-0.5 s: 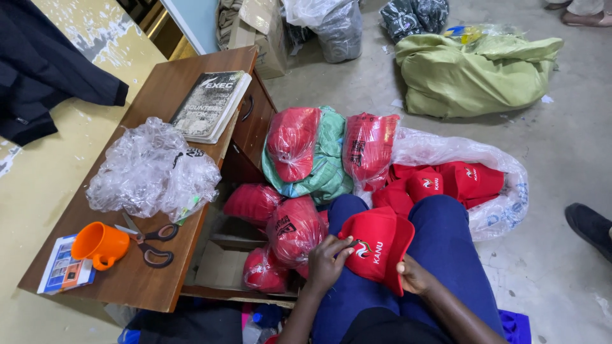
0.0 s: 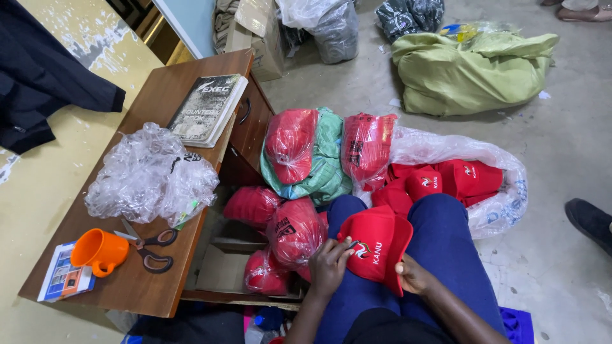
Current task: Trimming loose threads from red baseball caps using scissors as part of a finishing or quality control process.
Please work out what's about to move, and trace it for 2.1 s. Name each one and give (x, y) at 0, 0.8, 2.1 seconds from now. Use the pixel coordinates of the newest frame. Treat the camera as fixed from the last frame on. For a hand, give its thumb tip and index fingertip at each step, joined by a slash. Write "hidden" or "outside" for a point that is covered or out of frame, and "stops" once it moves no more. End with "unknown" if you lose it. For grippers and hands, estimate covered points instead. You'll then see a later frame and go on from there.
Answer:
left hand: (349, 252)/(350, 239) (360, 259)/(358, 244) (363, 257)/(366, 247)
right hand: (396, 267)/(377, 249) (396, 257)/(380, 238) (394, 253)/(379, 238)

